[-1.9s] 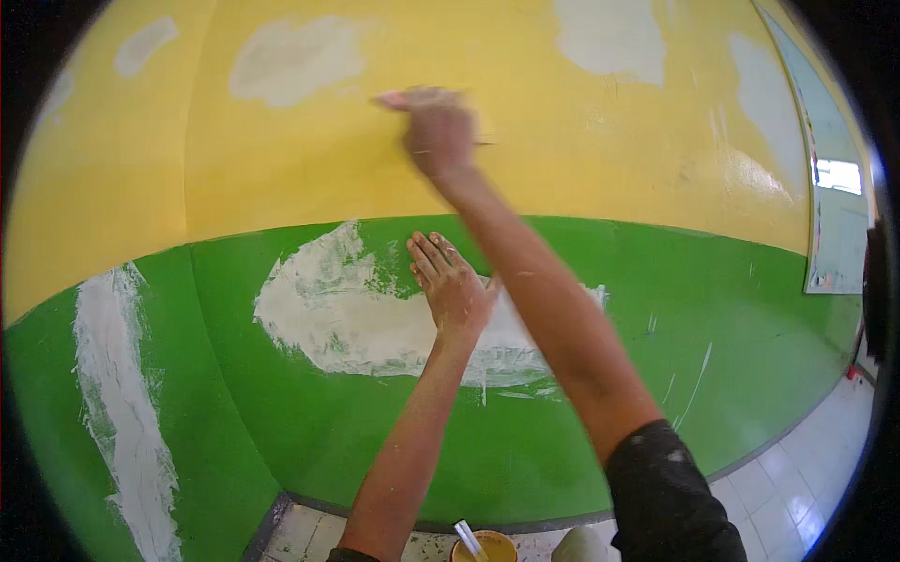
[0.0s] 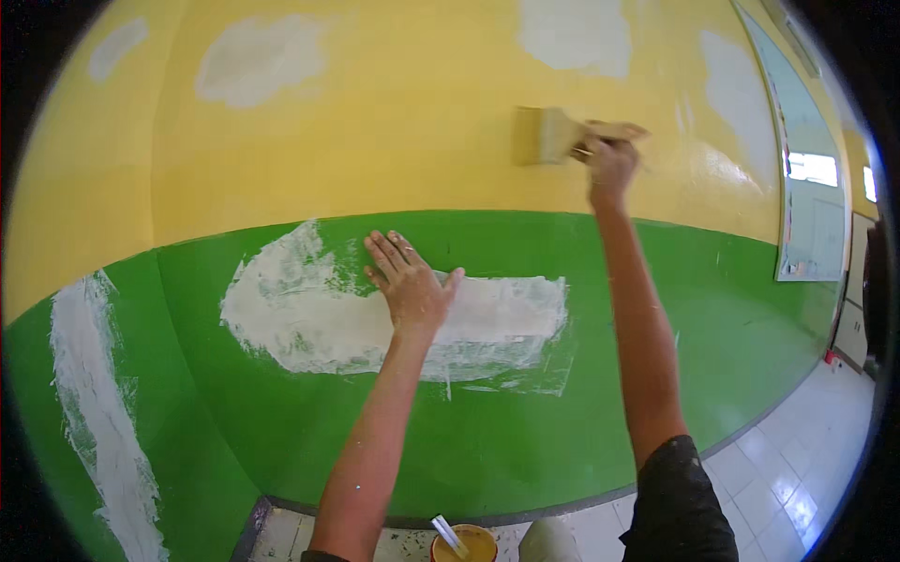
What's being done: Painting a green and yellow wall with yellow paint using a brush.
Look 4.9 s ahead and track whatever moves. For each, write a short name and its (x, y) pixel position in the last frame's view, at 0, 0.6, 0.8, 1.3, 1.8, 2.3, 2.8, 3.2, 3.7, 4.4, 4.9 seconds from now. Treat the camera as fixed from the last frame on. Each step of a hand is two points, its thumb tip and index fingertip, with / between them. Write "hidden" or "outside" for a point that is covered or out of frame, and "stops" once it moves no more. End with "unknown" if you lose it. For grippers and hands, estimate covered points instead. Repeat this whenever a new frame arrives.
wide wooden-handled paintbrush: (565, 135) (524, 156) (512, 150) (728, 195) (417, 123) (591, 130) (212, 125) (359, 97) (356, 90) (481, 115) (330, 128)
left hand: (475, 267)/(410, 230) (458, 271)/(391, 233) (454, 274)/(387, 234) (456, 273)/(383, 237) (366, 257)/(302, 232) (258, 255)/(209, 252) (257, 256)/(207, 255) unknown
right hand: (592, 128)/(592, 122) (511, 176)/(512, 162) (517, 156)/(522, 153) (736, 194)/(737, 189) (422, 120)/(427, 120) (596, 118)/(606, 116) (208, 123)/(210, 122) (383, 71)/(391, 73) (356, 91)/(345, 80) (501, 104)/(506, 100) (328, 128)/(329, 127)

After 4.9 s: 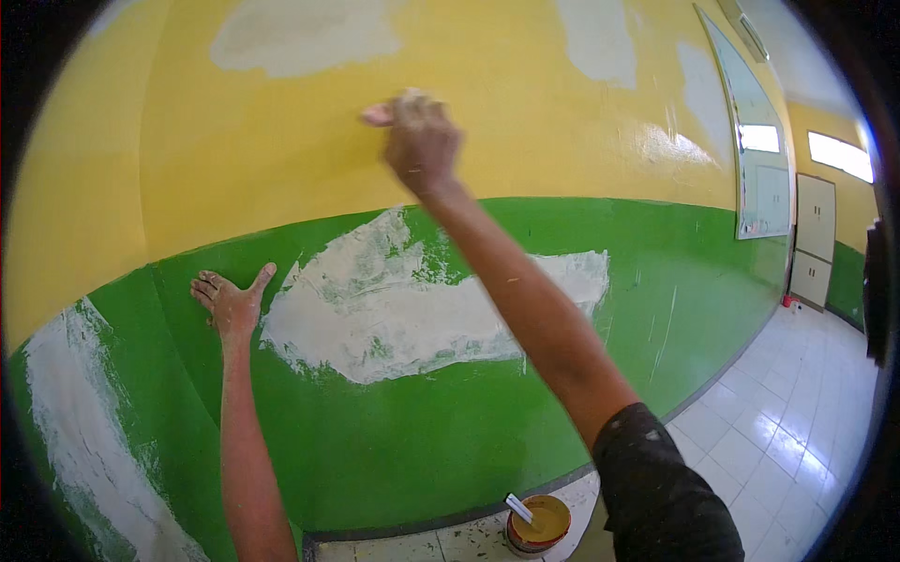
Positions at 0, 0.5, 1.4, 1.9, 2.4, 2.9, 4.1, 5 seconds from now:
wide wooden-handled paintbrush: (405, 108) (500, 129) (561, 510) (550, 508) (563, 505) (579, 501) (509, 382) (177, 145)
left hand: (271, 269)/(202, 272) (268, 267)/(199, 269) (242, 293)/(186, 279) (502, 529)/(486, 530) (512, 538)/(506, 538) (511, 540)/(504, 546) (274, 403)/(251, 389) (264, 352)/(201, 328)
right hand: (403, 109)/(405, 107) (525, 120)/(526, 113) (567, 506)/(568, 502) (551, 497)/(556, 502) (565, 499)/(569, 500) (585, 496)/(586, 495) (534, 398)/(520, 392) (186, 134)/(187, 130)

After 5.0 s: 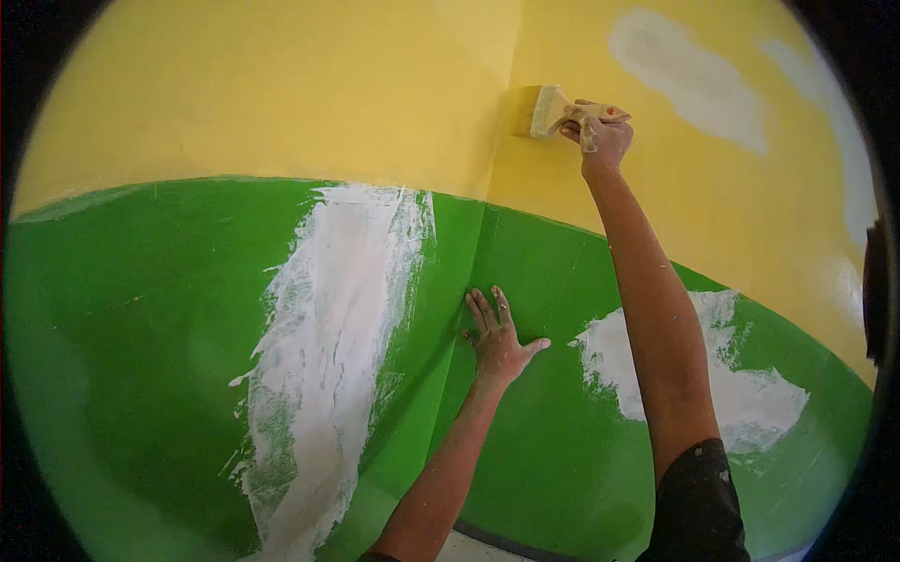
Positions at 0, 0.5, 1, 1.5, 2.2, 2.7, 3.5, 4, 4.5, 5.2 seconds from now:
wide wooden-handled paintbrush: (561, 112) (547, 103) (549, 89) (707, 156) (539, 93) (541, 128) (786, 193) (588, 113) (825, 270) (703, 188)
right hand: (577, 110)/(577, 106) (556, 93)/(565, 103) (551, 78)/(562, 93) (732, 151)/(728, 150) (548, 84)/(556, 89) (550, 109)/(560, 132) (783, 187)/(787, 182) (582, 108)/(593, 121) (839, 276)/(837, 268) (704, 189)/(707, 201)

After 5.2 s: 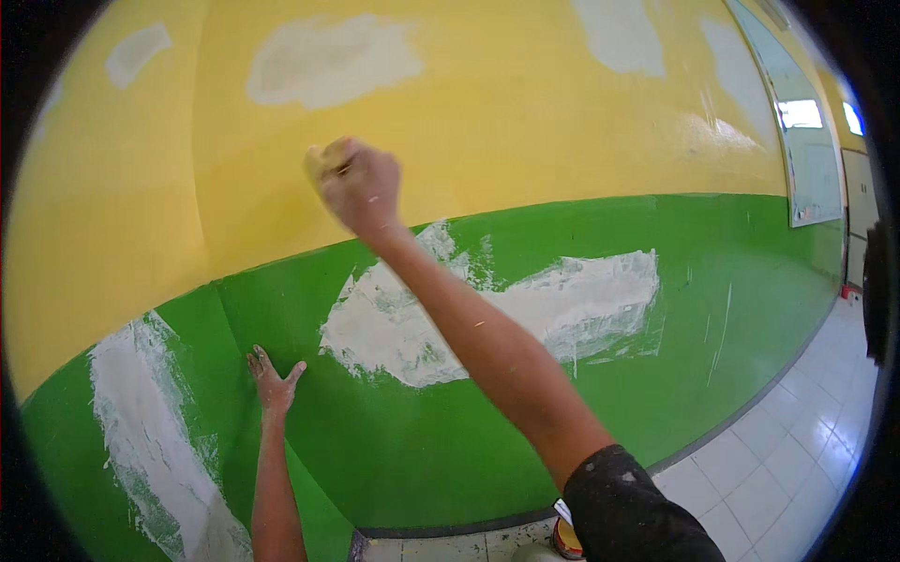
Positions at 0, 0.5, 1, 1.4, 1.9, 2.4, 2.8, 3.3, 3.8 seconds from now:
wide wooden-handled paintbrush: (326, 164) (657, 156) (386, 189) (356, 190) (490, 144) (283, 219) (425, 164) (340, 194) (384, 194)
right hand: (328, 164)/(340, 170) (674, 153)/(671, 146) (370, 206)/(375, 190) (361, 181)/(364, 180) (519, 128)/(515, 123) (273, 210)/(278, 193) (427, 154)/(423, 148) (331, 187)/(330, 171) (393, 186)/(386, 174)

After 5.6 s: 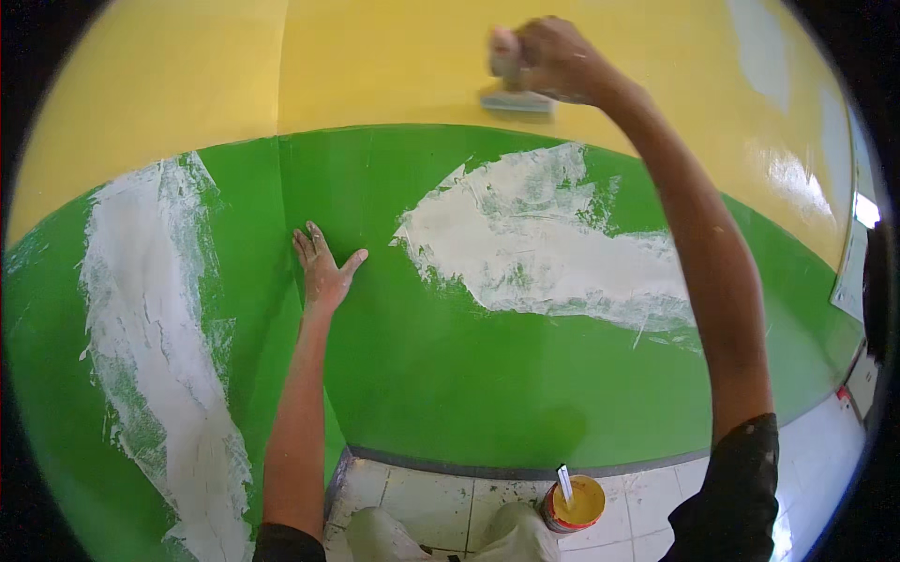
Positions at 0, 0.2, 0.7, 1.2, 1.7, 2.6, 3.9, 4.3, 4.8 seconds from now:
wide wooden-handled paintbrush: (513, 83) (437, 70) (743, 170) (546, 40) (705, 97) (303, 2) (739, 86) (494, 11) (732, 152)
left hand: (361, 254)/(299, 226) (356, 256)/(296, 228) (351, 259)/(297, 228) (392, 247)/(330, 221) (398, 235)/(324, 201) (399, 240)/(331, 199) (394, 242)/(328, 197) (375, 243)/(312, 203) (369, 244)/(308, 207)
right hand: (511, 75)/(524, 66) (461, 56)/(462, 56) (760, 175)/(757, 168) (541, 38)/(547, 37) (721, 98)/(722, 91) outside (733, 79)/(739, 78) (499, 13)/(508, 22) (755, 157)/(752, 150)

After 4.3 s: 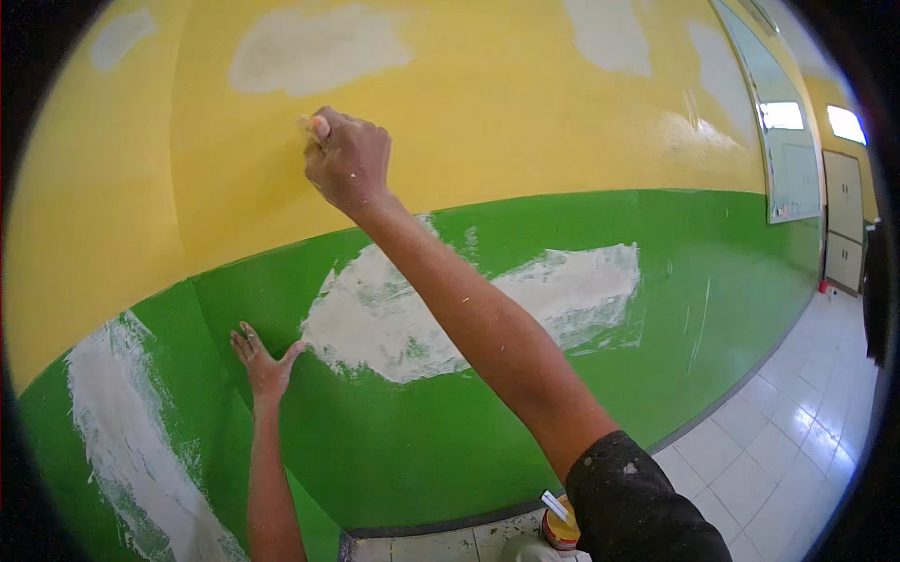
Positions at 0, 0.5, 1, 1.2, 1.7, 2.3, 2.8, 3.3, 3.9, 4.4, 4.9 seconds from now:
wide wooden-handled paintbrush: (314, 128) (600, 146) (506, 145) (360, 169) (563, 145) (258, 217) (325, 189) (625, 261) (592, 507) (604, 504) (624, 507)
right hand: (318, 128)/(328, 132) (625, 139)/(621, 134) (505, 149)/(511, 133) (362, 174)/(364, 160) (594, 142)/(589, 137) (243, 231)/(253, 226) (340, 174)/(348, 172) (648, 267)/(652, 258) (590, 499)/(597, 504) (606, 499)/(610, 499) (640, 499)/(638, 497)

